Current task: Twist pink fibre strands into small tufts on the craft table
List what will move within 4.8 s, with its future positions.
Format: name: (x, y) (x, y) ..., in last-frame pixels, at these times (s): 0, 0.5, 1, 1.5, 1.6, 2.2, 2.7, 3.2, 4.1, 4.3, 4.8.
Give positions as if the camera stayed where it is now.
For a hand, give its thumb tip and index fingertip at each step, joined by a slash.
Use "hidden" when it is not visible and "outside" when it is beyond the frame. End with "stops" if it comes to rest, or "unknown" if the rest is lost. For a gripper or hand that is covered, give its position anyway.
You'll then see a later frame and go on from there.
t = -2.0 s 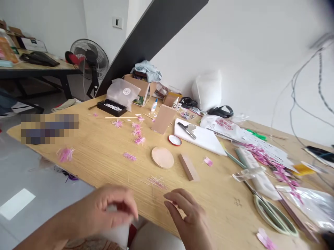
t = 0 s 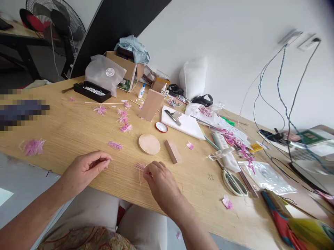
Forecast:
small bunch of pink fibre strands: (140, 169) (140, 169) (140, 169) (140, 169) (140, 169) (142, 169) (153, 169) (161, 171) (140, 158) (148, 167) (151, 170)
left hand: (108, 161)/(110, 163) (108, 163)/(110, 164) (108, 163)/(111, 165) (108, 163)/(110, 165) (108, 163)/(111, 164) (109, 164)/(111, 165) (144, 174)/(149, 171) (157, 166)/(152, 171) (141, 154)/(137, 158) (148, 158)/(141, 164) (151, 163)/(147, 171)
right hand: (149, 172)/(145, 179) (151, 179)/(148, 183) (153, 175)/(150, 183) (152, 174)/(149, 181) (151, 174)/(147, 181) (147, 177)/(142, 181) (153, 169)/(153, 178) (160, 169)/(154, 176) (172, 219)/(168, 226) (173, 207)/(172, 217) (142, 173)/(139, 179)

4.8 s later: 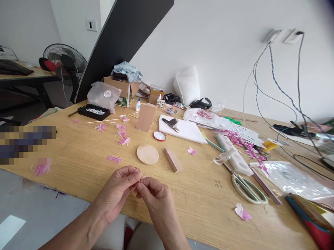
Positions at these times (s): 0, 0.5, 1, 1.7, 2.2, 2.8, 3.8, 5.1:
small bunch of pink fibre strands: (140, 178) (142, 178) (146, 178) (142, 179) (142, 179) (142, 180) (144, 186) (142, 191)
left hand: (142, 173)/(139, 181) (144, 175)/(141, 185) (147, 180)/(146, 190) (139, 172)/(145, 180) (140, 174)/(145, 185) (143, 175)/(145, 188) (145, 187)/(146, 191) (143, 186)/(148, 179)
right hand: (137, 183)/(134, 190) (137, 180)/(135, 192) (156, 178)/(145, 165) (154, 179)/(142, 174) (153, 186)/(144, 170) (152, 190)/(139, 177) (144, 180)/(148, 190) (145, 194)/(139, 189)

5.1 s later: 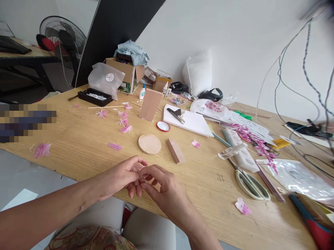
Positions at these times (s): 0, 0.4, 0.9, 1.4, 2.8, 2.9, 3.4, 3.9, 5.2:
small bunch of pink fibre strands: (141, 179) (139, 176) (148, 165) (146, 167) (144, 169) (144, 169) (146, 167) (145, 170) (141, 167)
left hand: (144, 175)/(149, 168) (143, 174)/(148, 167) (143, 165)/(147, 161) (148, 166)/(144, 178) (151, 173)/(152, 181) (151, 172)/(150, 180) (146, 164)/(145, 172) (146, 168)/(147, 170) (140, 159)/(138, 166)
right hand: (145, 183)/(138, 177) (145, 176)/(140, 184) (152, 165)/(151, 179) (145, 168)/(142, 182) (154, 173)/(141, 169) (155, 172)/(143, 168) (141, 174)/(135, 173) (141, 172)/(139, 181) (143, 174)/(143, 171)

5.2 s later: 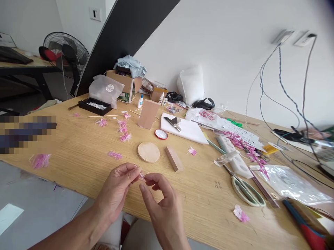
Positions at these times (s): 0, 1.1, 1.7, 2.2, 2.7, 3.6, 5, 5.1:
small bunch of pink fibre strands: (142, 176) (142, 176) (141, 176) (142, 176) (140, 174) (136, 157) (119, 157) (119, 157)
left hand: (142, 168)/(140, 175) (143, 170)/(141, 177) (144, 172)/(143, 182) (144, 171)/(143, 178) (139, 172)/(141, 164) (127, 158)/(129, 164) (94, 159)/(101, 161) (94, 159)/(101, 161)
right hand: (144, 183)/(144, 181) (143, 181)/(138, 184) (143, 178)/(138, 185) (144, 180)/(139, 184) (146, 177)/(142, 188) (139, 160)/(136, 158) (123, 154)/(121, 159) (123, 154)/(122, 159)

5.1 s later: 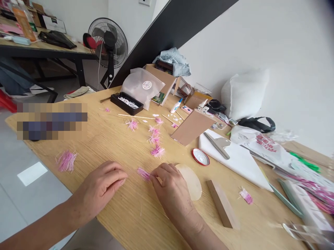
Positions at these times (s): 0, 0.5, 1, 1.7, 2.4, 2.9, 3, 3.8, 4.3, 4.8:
left hand: (121, 176)/(129, 181) (121, 177)/(128, 181) (122, 178)/(127, 179) (180, 230)/(184, 240) (171, 222)/(180, 217) (179, 231)/(189, 242) (179, 236)/(194, 234) (190, 242)/outside (193, 225)/(194, 226) (190, 241)/(202, 243)
right hand: (154, 174)/(151, 180) (153, 176)/(150, 181) (187, 188)/(179, 187) (203, 245)/(198, 249) outside (206, 244)/outside (206, 244)/outside (205, 243)/outside (213, 245)/outside (217, 248)/outside

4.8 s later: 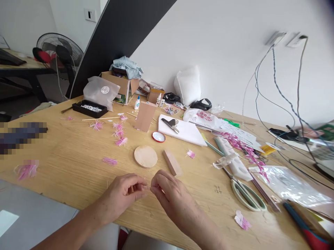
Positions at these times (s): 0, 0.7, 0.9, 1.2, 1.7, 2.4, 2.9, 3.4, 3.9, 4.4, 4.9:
loose pink fibre strands: (144, 187) (144, 187) (144, 187) (144, 187) (144, 187) (144, 187) (137, 182) (140, 179) (141, 173) (144, 182) (143, 189)
left hand: (141, 189)/(149, 187) (124, 185)/(127, 192) (124, 186)/(128, 193) (134, 187)/(141, 186) (126, 180)/(129, 186) (125, 181)/(128, 188) (124, 182)/(128, 188) (124, 182)/(128, 189) (128, 177)/(135, 175) (147, 185)/(151, 187) (140, 185)/(142, 191)
right hand: (155, 184)/(156, 194) (142, 190)/(140, 197) (145, 190)/(142, 197) (154, 178)/(150, 186) (147, 174)/(146, 179) (153, 174)/(151, 181) (148, 181)/(146, 184) (150, 178)/(146, 183) (150, 175)/(150, 181) (145, 184)/(143, 192) (153, 187)/(149, 183)

